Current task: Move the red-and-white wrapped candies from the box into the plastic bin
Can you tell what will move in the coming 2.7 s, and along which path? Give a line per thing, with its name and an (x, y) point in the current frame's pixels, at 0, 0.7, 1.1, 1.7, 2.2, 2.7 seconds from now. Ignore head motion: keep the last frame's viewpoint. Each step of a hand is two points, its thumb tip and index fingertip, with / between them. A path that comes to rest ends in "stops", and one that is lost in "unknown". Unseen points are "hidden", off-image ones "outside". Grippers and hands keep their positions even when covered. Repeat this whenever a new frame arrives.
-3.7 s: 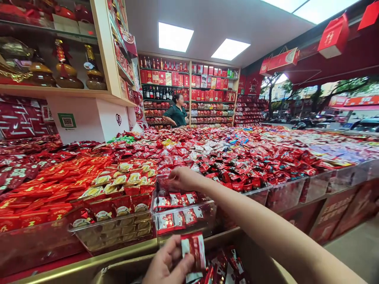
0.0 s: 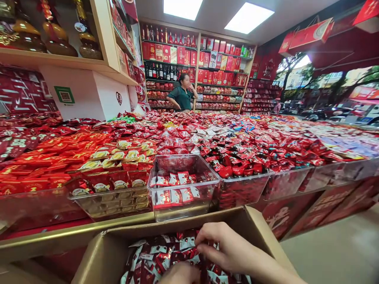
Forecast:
red-and-white wrapped candy: hidden (198, 229) (196, 244) (196, 248) stops
left hand: (201, 283)/outside (194, 224)/(197, 225) (194, 235)/(195, 248) (182, 252)/(180, 245) (192, 233)/(194, 234) (196, 236)/(192, 232)
right hand: (203, 249)/(197, 251) (206, 237)/(205, 243) (201, 246)/(206, 247) (213, 249)/(215, 247) (201, 249)/(201, 247) (200, 280)/(192, 235)

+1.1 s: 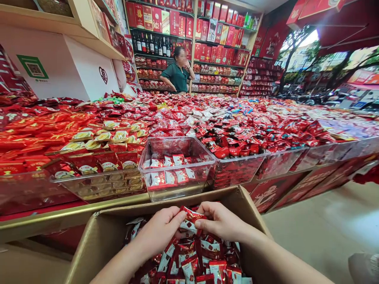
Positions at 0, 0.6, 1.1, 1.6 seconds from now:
left hand: (188, 213)/(189, 224) (177, 228)/(175, 222) (186, 212)/(188, 212) (189, 214)/(186, 210)
right hand: (195, 222)/(199, 223) (206, 224)/(208, 222) (194, 225)/(194, 223) (193, 252)/(185, 213)

